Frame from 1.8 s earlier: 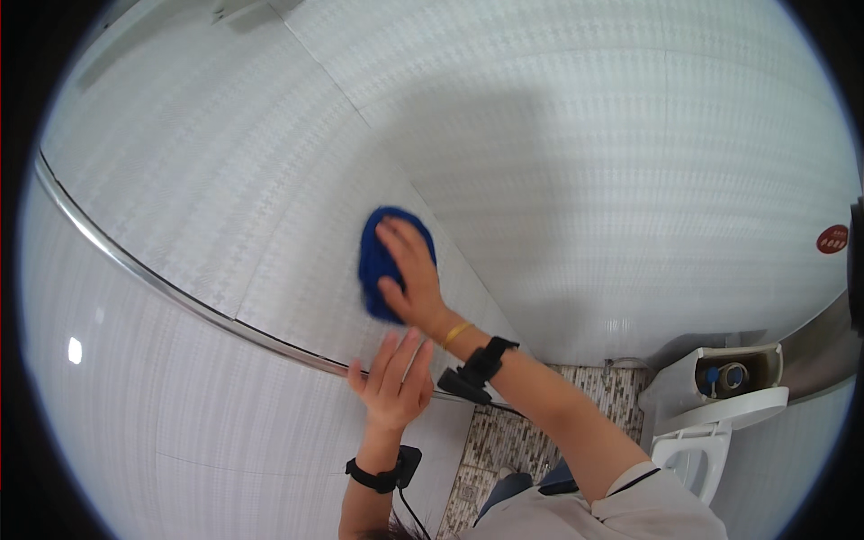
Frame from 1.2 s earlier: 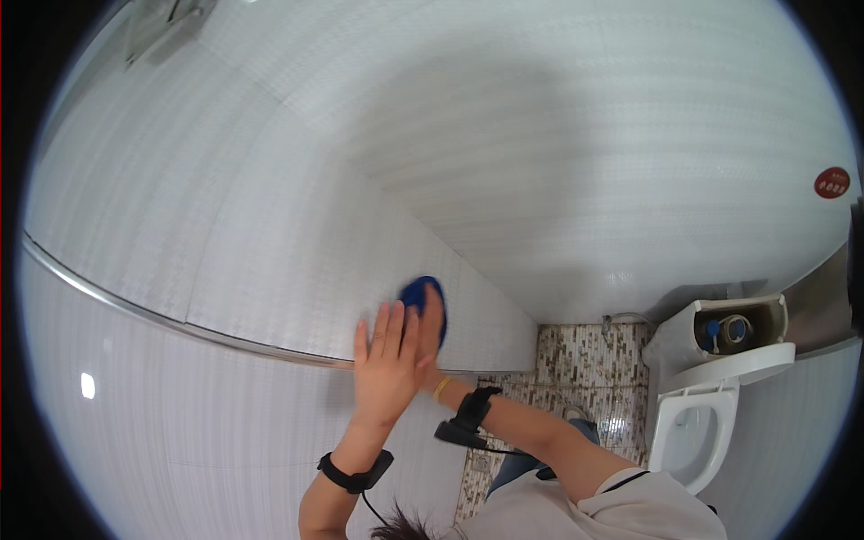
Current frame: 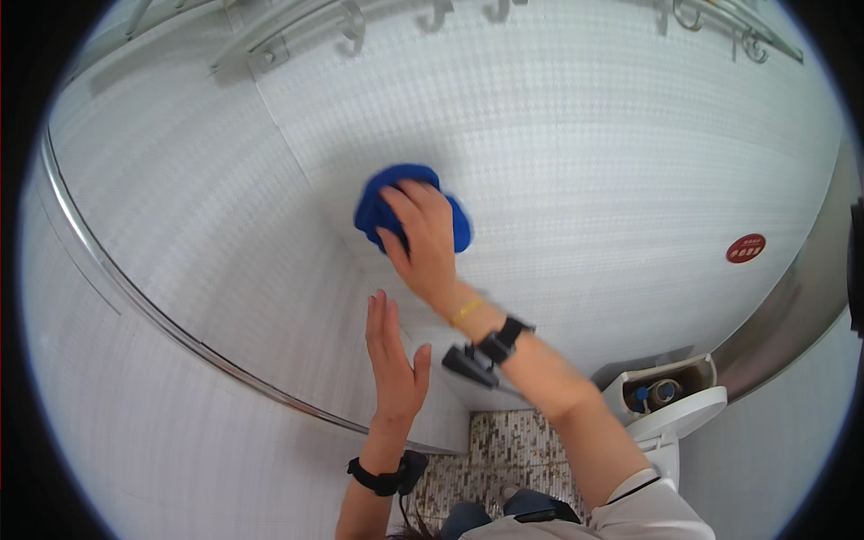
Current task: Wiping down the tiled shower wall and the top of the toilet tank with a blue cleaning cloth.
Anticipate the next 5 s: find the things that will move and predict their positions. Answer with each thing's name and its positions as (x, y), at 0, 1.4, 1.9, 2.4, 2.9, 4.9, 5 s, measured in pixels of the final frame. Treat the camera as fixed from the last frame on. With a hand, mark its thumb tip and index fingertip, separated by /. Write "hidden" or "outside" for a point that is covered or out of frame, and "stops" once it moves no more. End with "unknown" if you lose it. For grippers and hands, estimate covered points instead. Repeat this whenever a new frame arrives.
blue cleaning cloth: (409, 212) (538, 260) (726, 186) (584, 265) (630, 276) (769, 234) (747, 262)
left hand: (428, 343)/(389, 301) (549, 299)/(561, 272) (728, 229)/(748, 206) (589, 298)/(602, 288) (634, 313)/(645, 301) (740, 244)/(756, 224) (736, 239)/(751, 220)
right hand: (386, 228)/(388, 189) (523, 283)/(513, 265) (680, 177)/(696, 158) (557, 280)/(573, 259) (591, 280)/(606, 259) (763, 223)/(779, 231) (746, 252)/(754, 264)

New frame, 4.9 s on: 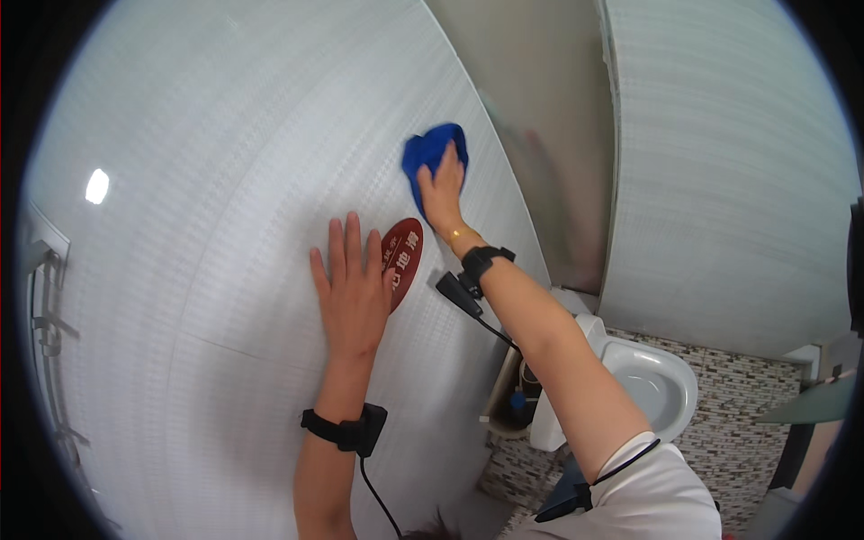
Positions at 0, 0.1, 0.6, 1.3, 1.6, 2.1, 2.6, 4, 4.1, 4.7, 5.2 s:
blue cleaning cloth: (435, 162) (453, 206) (407, 405) (410, 412) (417, 435) (526, 399) (541, 347) (524, 405) (524, 420) (584, 419) (627, 438)
left hand: (390, 268)/(377, 228) (381, 271)/(369, 233) (402, 368)/(399, 337) (386, 464)/(376, 441) (390, 477)/(381, 460) (493, 413)/(502, 398) (547, 377)/(532, 361) (543, 439)/(534, 413) (545, 451)/(537, 427) (580, 440)/(569, 425) (611, 461)/(612, 447)
right hand: (413, 168)/(444, 139) (438, 206)/(465, 192) (379, 433)/(391, 394) (397, 411)/(422, 405) (431, 425)/(417, 422) (518, 415)/(527, 390) (543, 348)/(550, 333) (522, 425)/(534, 405) (526, 438)/(535, 417) (572, 437)/(575, 420) (626, 453)/(621, 439)

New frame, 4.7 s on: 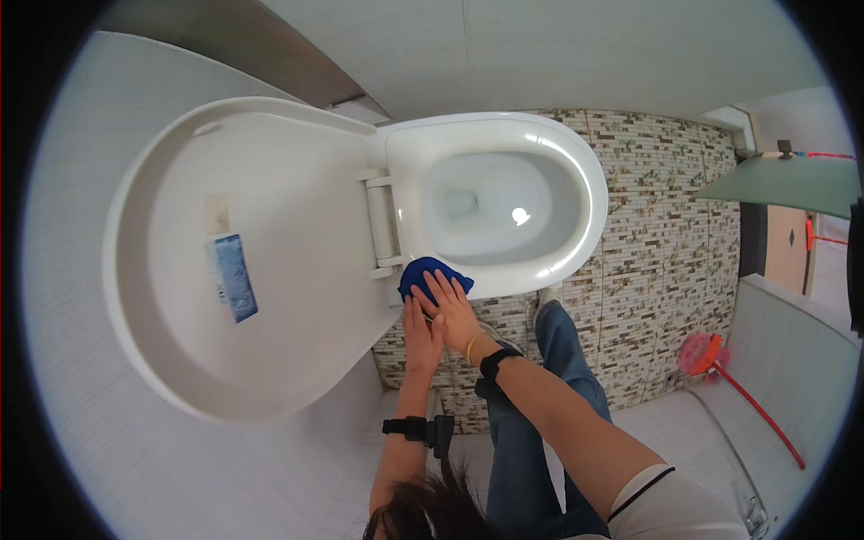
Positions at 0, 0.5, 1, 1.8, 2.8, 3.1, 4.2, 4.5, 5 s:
blue cleaning cloth: (431, 279) (521, 280) (579, 251) (559, 156) (402, 221) (421, 277) (382, 268) (303, 295) (319, 331)
left hand: (441, 315)/(414, 296) (513, 326)/(503, 302) (545, 303)/(540, 260) (496, 258)/(464, 226) (430, 273)/(393, 252) (450, 329)/(416, 310) (452, 313)/(418, 294) unknown
right hand: (427, 314)/(416, 287) (532, 302)/(512, 286) (582, 273)/(584, 243) (552, 165)/(557, 134) (403, 244)/(390, 214) (422, 307)/(404, 289) (384, 277)/(384, 257) (311, 339)/(291, 299) (340, 374)/(307, 349)

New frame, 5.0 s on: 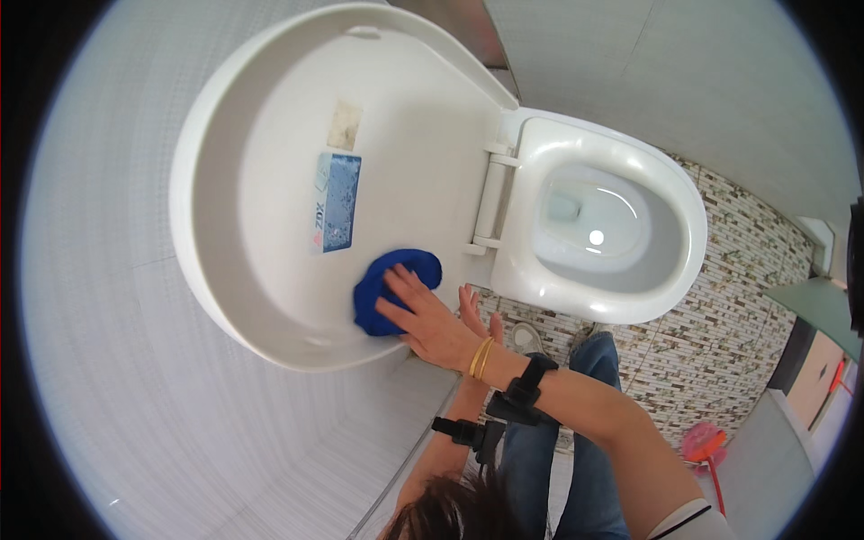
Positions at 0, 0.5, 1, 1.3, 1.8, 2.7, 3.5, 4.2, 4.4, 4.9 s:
blue cleaning cloth: (393, 288) (375, 99) (465, 188) (604, 265) (736, 231) hidden hidden hidden hidden hidden
left hand: (499, 314)/(464, 287) (494, 325)/(485, 305) (470, 281)/(466, 263) (540, 263)/(540, 242) (703, 177)/(671, 135) unknown
right hand: (396, 337)/(374, 302) (336, 134)/(357, 73) (470, 176)/(462, 178) (619, 260)/(596, 248) (802, 204)/(755, 172) unknown

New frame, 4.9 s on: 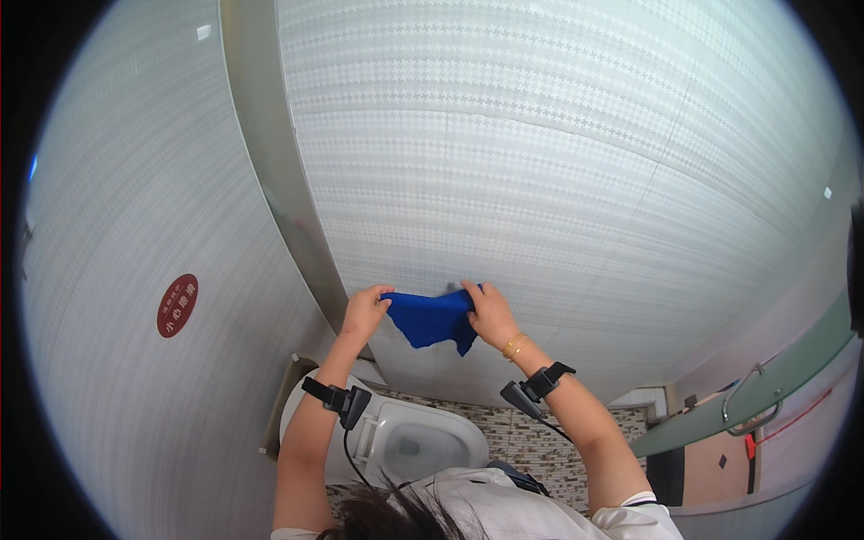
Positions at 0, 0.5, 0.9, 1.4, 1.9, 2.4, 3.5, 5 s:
blue cleaning cloth: (431, 319) (431, 317) (430, 305) (427, 309) (428, 297) (438, 311) (398, 222) (414, 117)
left hand: (389, 300)/(390, 289) (382, 292)/(374, 286) (373, 271)/(392, 274) (385, 305)/(374, 270) (365, 276)/(372, 278) (431, 306)/(431, 296) (389, 219)/(375, 211) (467, 159)/(419, 108)
right hand: (471, 309)/(463, 286) (470, 303)/(470, 307) (481, 273)/(460, 277) (467, 309)/(480, 270) (484, 284)/(476, 274) (450, 291)/(434, 302) (401, 255)/(390, 231) (421, 160)/(417, 118)

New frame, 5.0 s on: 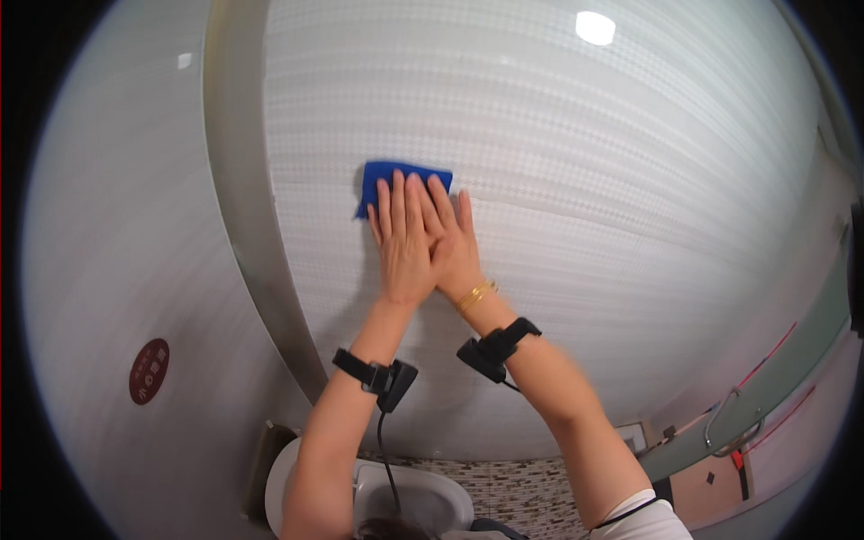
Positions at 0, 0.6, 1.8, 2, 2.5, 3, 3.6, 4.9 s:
blue cleaning cloth: (404, 192) (468, 193) (564, 233) (550, 283) (617, 233) (600, 302) (680, 238) (705, 270)
left hand: (457, 238)/(410, 183) (506, 245)/(472, 188) (589, 289)/(576, 234) (571, 328)/(562, 283) (632, 299)/(623, 240) (609, 347)/(598, 299) (615, 288)/(629, 244) (698, 298)/(714, 267)
right hand: (409, 237)/(407, 194) (464, 238)/(470, 197) (556, 269)/(562, 242) (545, 312)/(550, 289) (608, 267)/(608, 249) (579, 322)/(592, 300) (657, 233)/(686, 217) (685, 274)/(703, 255)

